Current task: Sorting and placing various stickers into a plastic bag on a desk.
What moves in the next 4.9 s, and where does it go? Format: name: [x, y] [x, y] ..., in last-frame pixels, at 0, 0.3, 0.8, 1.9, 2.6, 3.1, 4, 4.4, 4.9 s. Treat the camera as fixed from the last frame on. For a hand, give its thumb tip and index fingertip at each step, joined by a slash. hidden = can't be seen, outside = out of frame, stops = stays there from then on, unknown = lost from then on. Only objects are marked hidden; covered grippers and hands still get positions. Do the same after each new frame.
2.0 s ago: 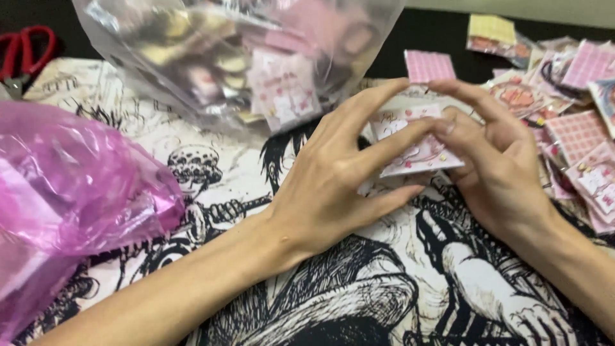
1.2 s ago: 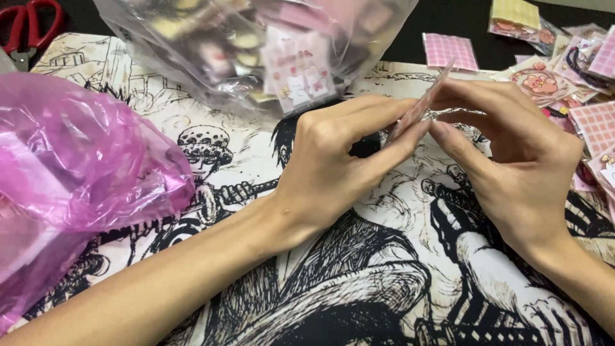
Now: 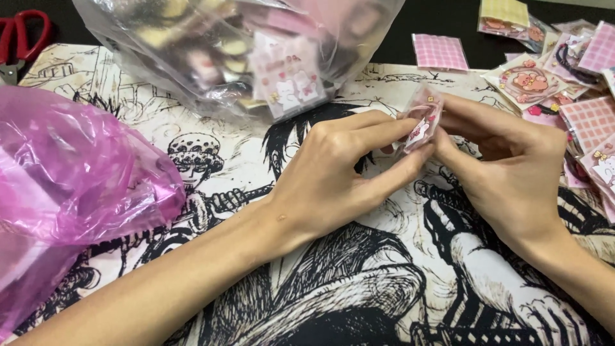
peach gingham bunny sticker packet: [423, 120] [422, 107] [413, 100] [407, 102] [396, 103] [407, 116] [415, 113] [404, 130] [393, 161]
pink cord bracelet: hidden hidden hidden hidden [502, 95] [456, 119] [445, 158] [437, 171] [441, 188]
left hand: [420, 163]/[427, 131] [408, 143]/[416, 121] [385, 110]/[389, 90] [377, 106]/[378, 90] [378, 108]/[367, 56] [389, 118]/[377, 55] [394, 116]/[384, 51] [405, 118]/[392, 71] [399, 119]/[404, 120]
right hand: [431, 134]/[439, 93] [431, 125]/[440, 88] [465, 100]/[488, 84] [454, 105]/[423, 102] [537, 73]/[523, 96] [464, 105]/[441, 103] [444, 119]/[431, 126] [432, 136]/[420, 134] [426, 145]/[413, 141]

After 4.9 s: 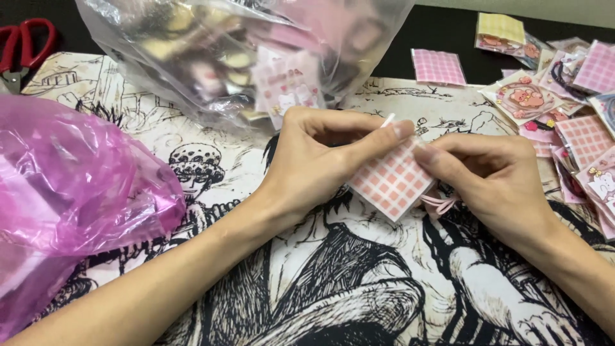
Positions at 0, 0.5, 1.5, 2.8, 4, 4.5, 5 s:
peach gingham bunny sticker packet: [392, 175] [384, 163] [384, 135] [376, 149] [388, 8] outside outside
pink cord bracelet: [439, 203] [436, 197] [420, 130] [390, 135] outside outside outside
clear plastic bag of packets: [245, 53] [245, 53] [245, 53] [245, 53] [245, 53] outside [246, 17]
left hand: [399, 136]/[403, 135] [381, 119]/[388, 116] [388, 131]/[388, 103] [396, 134]/[385, 78] unknown
right hand: [425, 160]/[411, 155] [429, 155]/[414, 155] [438, 139]/[450, 113] [428, 143]/[410, 133] outside outside outside

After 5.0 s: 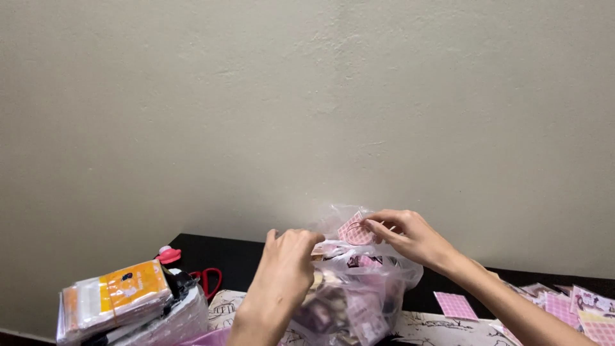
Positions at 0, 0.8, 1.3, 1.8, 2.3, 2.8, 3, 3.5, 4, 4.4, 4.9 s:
clear plastic bag of packets: [351, 286] [359, 291] [366, 289] [371, 274] [364, 283] [351, 284] [354, 283] [350, 270] [370, 312] stops
pink gingham sticker packet: hidden hidden hidden [272, 255] [309, 257] [348, 260] [365, 261] hidden hidden hidden hidden
left hand: [292, 263]/[321, 245] [281, 274]/[296, 283] [294, 293]/[305, 293] [371, 306]/[366, 300] [347, 302]/[349, 300] [301, 278]/[306, 281] [301, 291]/[310, 289] [295, 243]/[290, 249] [318, 232]/[319, 237] outside outside
right hand: [367, 225]/[358, 224] [404, 230]/[392, 223] [364, 229]/[361, 229] [275, 255]/[276, 240] [272, 218]/[269, 218] [356, 235]/[359, 255] [385, 269]/[393, 260] [403, 169]/[409, 179] [462, 340]/[460, 311] outside/[472, 322] [485, 345]/[481, 319]

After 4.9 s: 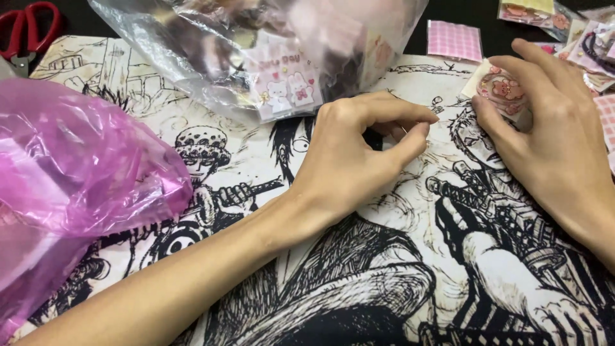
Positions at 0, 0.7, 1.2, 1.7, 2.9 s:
cream packet with pink paw design: [500, 89] [430, 112] [403, 99] [402, 106] [400, 112]
left hand: [424, 132]/[438, 119] [427, 129]/[423, 52] [402, 103]/[397, 44] [421, 120]/[405, 47] [415, 107]/[430, 88]
right hand: [479, 101]/[494, 61] [420, 151]/[438, 82] outside/[338, 296] outside/[311, 342] outside/[288, 309]

